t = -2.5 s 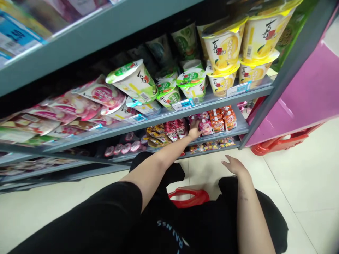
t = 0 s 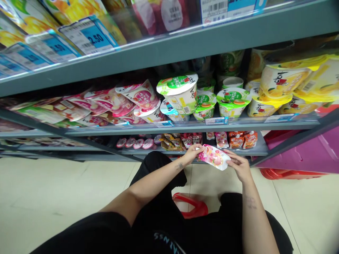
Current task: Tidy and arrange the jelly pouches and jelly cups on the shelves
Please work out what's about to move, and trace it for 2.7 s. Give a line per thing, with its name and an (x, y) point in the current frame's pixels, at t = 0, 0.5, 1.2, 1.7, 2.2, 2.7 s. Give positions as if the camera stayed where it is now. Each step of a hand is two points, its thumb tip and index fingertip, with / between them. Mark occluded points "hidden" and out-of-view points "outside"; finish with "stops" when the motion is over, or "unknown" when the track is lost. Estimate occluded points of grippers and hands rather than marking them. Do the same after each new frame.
pink peach jelly pouch: (214, 157) (218, 162) (217, 157) (220, 157) (219, 159) (210, 150)
left hand: (206, 149)/(201, 151) (210, 155)/(206, 156) (210, 150)/(204, 154) (213, 151)/(208, 154) (213, 152)/(209, 154) (205, 144)/(201, 146)
right hand: (225, 162)/(225, 156) (233, 164)/(231, 154) (230, 155)/(227, 153) (233, 156)/(225, 151) (230, 156)/(224, 154) (223, 153)/(220, 155)

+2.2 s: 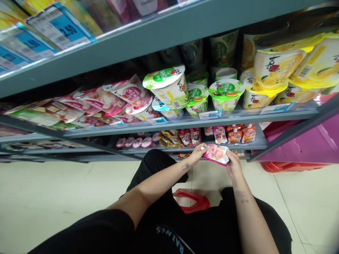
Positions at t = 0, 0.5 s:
pink peach jelly pouch: (216, 154) (207, 145)
left hand: (210, 147)/(207, 149) (202, 140)/(198, 142)

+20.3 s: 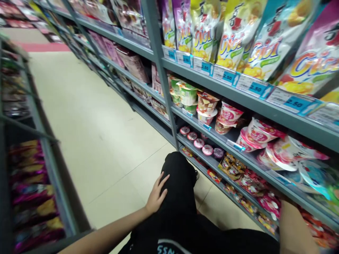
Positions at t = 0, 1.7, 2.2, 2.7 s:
left hand: (166, 188)/(168, 176) (205, 159)/(202, 152) (210, 158)/(210, 149) (203, 148)/(202, 141)

